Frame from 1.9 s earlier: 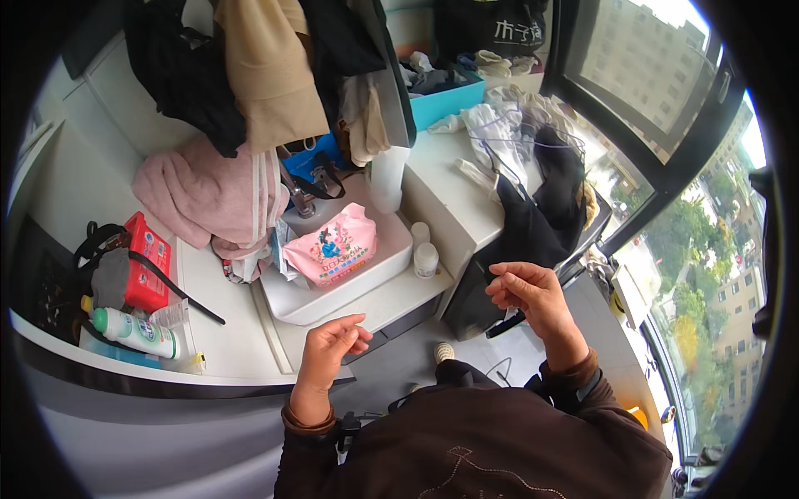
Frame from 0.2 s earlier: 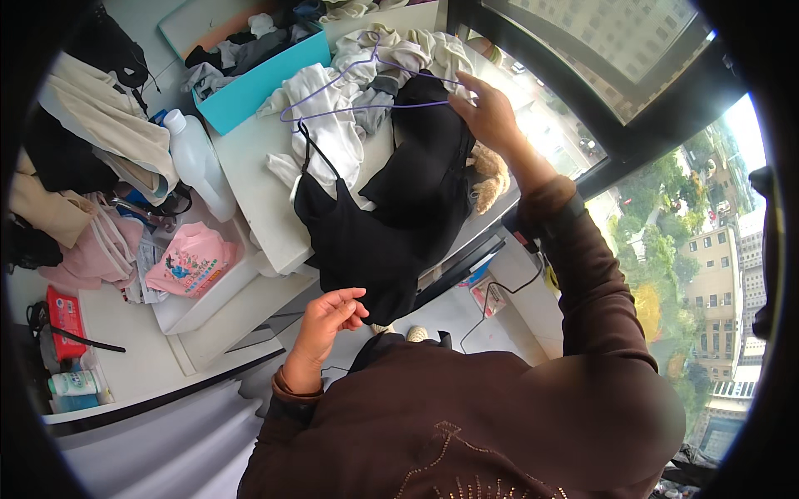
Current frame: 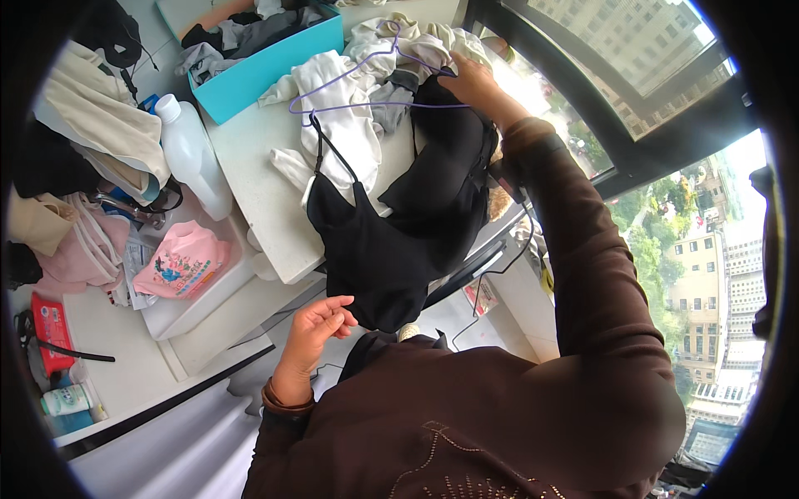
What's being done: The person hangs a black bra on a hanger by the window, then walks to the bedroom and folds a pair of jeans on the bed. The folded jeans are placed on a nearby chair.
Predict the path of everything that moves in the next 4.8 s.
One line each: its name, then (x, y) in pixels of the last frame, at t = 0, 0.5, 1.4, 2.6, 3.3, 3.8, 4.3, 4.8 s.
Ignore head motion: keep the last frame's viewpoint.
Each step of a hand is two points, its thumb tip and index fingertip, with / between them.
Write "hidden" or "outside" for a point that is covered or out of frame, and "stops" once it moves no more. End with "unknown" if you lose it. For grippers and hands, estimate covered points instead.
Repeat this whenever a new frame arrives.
purple wire hanger: (381, 82) (405, 68) (627, 372) (610, 342) (631, 343) (634, 341) (634, 331) (644, 327)
black camisole bra with thin straps: (381, 262) (382, 255) (565, 349) (544, 323) (561, 319) (570, 336) (563, 356) hidden
black bra with molded cups: (443, 156) (443, 156) (446, 145) (576, 283) (594, 313) (599, 317) (608, 332) (602, 359)
left hand: (342, 313)/(351, 300) (324, 294)/(333, 280) (410, 183)/(390, 162) (560, 268)/(556, 248) (574, 355)/(580, 350) (587, 360)/(589, 353) (593, 365)/(615, 352) (578, 345)/(596, 297)
right hand: (440, 78)/(450, 53) (535, 89)/(523, 88) (650, 395)/(646, 398) (624, 372)/(619, 372) (625, 366)/(620, 375) (622, 361)/(632, 348) (621, 352)/(624, 339) (637, 351)/(632, 345)

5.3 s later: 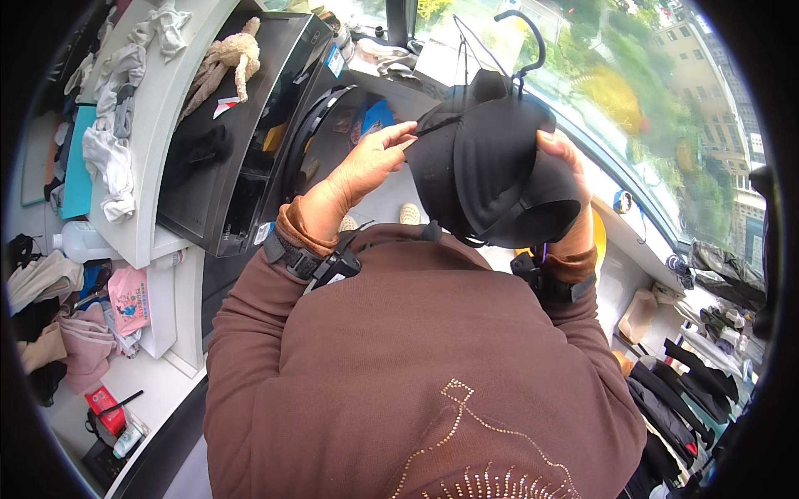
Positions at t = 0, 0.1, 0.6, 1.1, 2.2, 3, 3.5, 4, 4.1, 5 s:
purple wire hanger: (503, 69) (498, 71) (471, 111) (494, 127) (506, 119) (528, 110) (501, 142) (496, 155) (503, 157) (523, 170)
black camisole bra with thin straps: hidden hidden (386, 139) hidden hidden hidden hidden (449, 150) (456, 159) (483, 190)
black bra with molded cups: (493, 168) (489, 170) (469, 211) (418, 175) (423, 168) (439, 161) (421, 152) (420, 175) (401, 186) (386, 145)
left hand: (410, 148)/(416, 128) (413, 146)/(417, 128) (412, 148)/(436, 161) (321, 142)/(329, 127) (293, 168)/(290, 158) (276, 172)/(276, 169) (224, 122)/(261, 91) (309, 133)/(331, 101) (288, 136)/(310, 107) (357, 116)/(372, 94)
right hand: (544, 136)/(521, 128) (541, 145)/(521, 136) (523, 187)/(514, 170) (530, 175)/(514, 176) (535, 170)/(517, 162) (546, 163)/(532, 143) (518, 178)/(510, 168) (498, 183)/(489, 170) (510, 167)/(499, 161) (561, 177)/(554, 163)

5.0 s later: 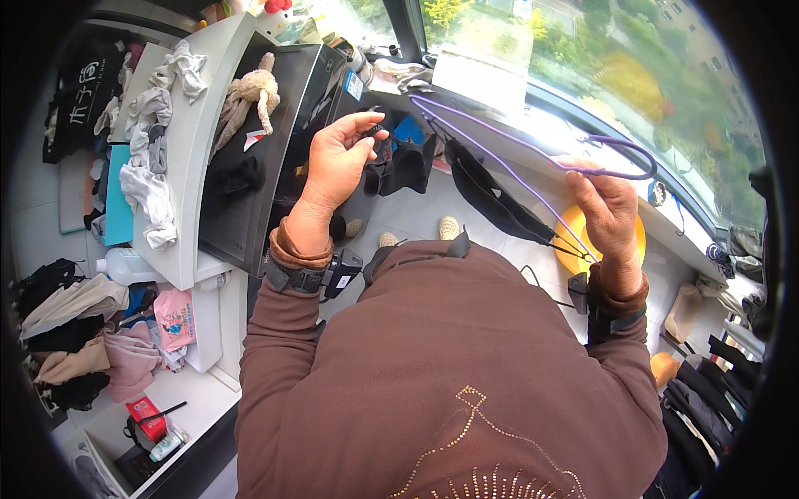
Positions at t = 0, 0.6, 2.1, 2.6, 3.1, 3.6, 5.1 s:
purple wire hanger: (531, 175) (520, 158) (530, 93) (550, 90) (565, 94) (637, 92) (735, 314)
black camisole bra with thin straps: (493, 200) (452, 218) (449, 181) (454, 185) (465, 180) (435, 187) (481, 233)
black bra with molded cups: (402, 165) (416, 185) (378, 127) (385, 122) (392, 115) (380, 106) (407, 124)
left hand: (371, 140)/(382, 118) (408, 129)/(396, 82) (376, 153)/(381, 129) (369, 156)/(370, 131) (376, 156)/(372, 123) (367, 154)/(361, 117) (350, 111)/(354, 103)
right hand: (569, 177)/(561, 163) (574, 149)/(552, 149) (612, 103)/(594, 102) (629, 103)/(612, 97) (657, 124)/(639, 117) (757, 197)/(721, 160) unknown

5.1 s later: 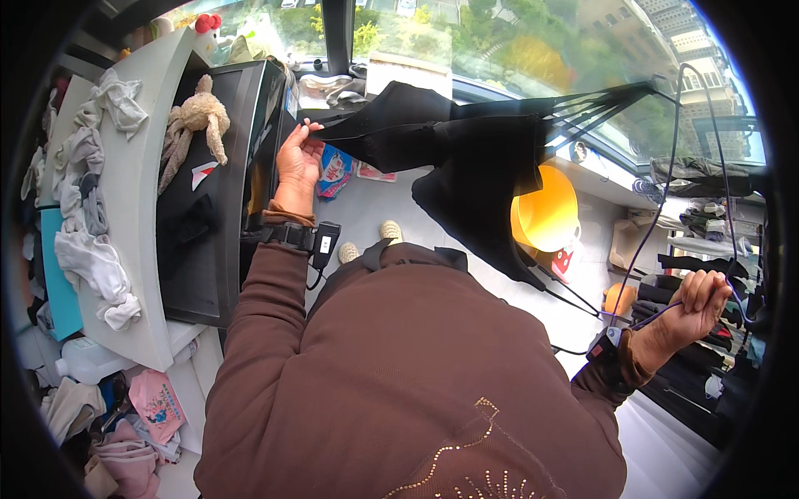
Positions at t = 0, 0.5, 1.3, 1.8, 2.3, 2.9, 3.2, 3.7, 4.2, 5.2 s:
purple wire hanger: (693, 218) (616, 163) (557, 151) (567, 138) (605, 102) hidden hidden hidden hidden hidden
black camisole bra with thin straps: (481, 218) (505, 165) (506, 163) (510, 157) (491, 163) (516, 65) (502, 102) outside outside outside
black bra with molded cups: (418, 128) (447, 120) (521, 148) (530, 143) (511, 176) (690, 211) (710, 221) outside outside outside
left hand: (306, 128)/(307, 120) (288, 134)/(291, 105) (469, 187)/(477, 149) (484, 175)/(482, 128) (417, 127)/(414, 94) (647, 28)/(622, 9) unknown
right hand: (729, 293)/(718, 281) (661, 180)/(642, 170) (614, 120)/(599, 112) (623, 105)/(609, 96) (597, 58)/(588, 42) unknown

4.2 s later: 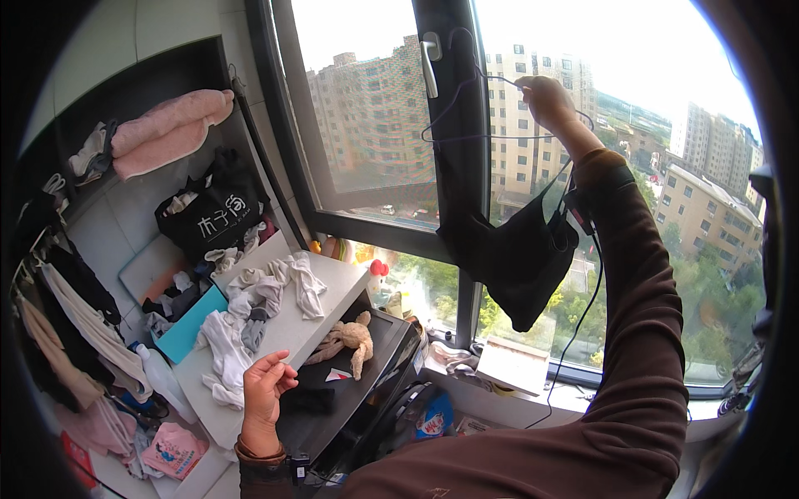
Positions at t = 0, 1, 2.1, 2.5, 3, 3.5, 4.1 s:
purple wire hanger: (499, 110) (467, 103) (460, 177) hidden hidden hidden hidden
black camisole bra with thin straps: (518, 268) (495, 252) (476, 279) (476, 279) hidden hidden hidden
black bra with molded cups: (506, 253) (485, 231) (463, 280) hidden hidden hidden hidden
left hand: (281, 365)/(286, 354) (309, 388)/(312, 376) outside unknown
right hand: (528, 87)/(519, 82) (497, 77)/(474, 63) outside outside outside unknown

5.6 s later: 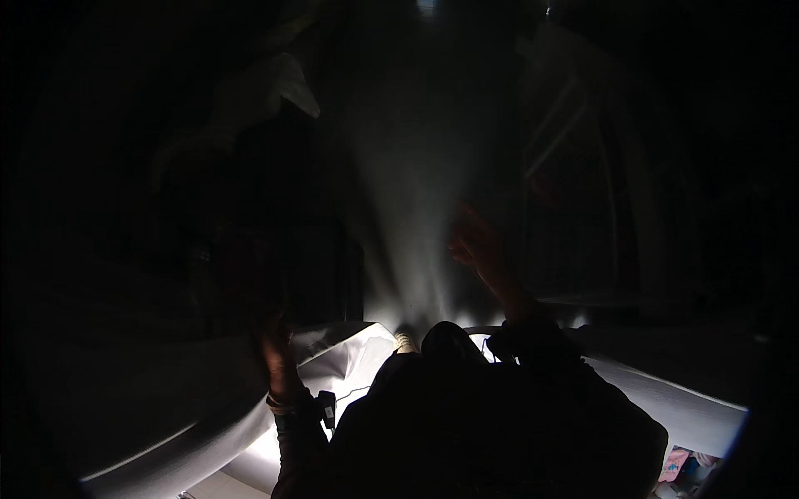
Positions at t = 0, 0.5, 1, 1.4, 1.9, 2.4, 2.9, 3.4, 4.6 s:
left hand: (274, 313)/(273, 306) (329, 170)/(329, 170) (354, 83)/(355, 86) (396, 8)/(398, 11) outside outside outside outside outside
right hand: (457, 232)/(461, 210) (472, 126)/(469, 123) (443, 29)/(439, 31) (457, 15)/(453, 19) outside outside outside outside outside

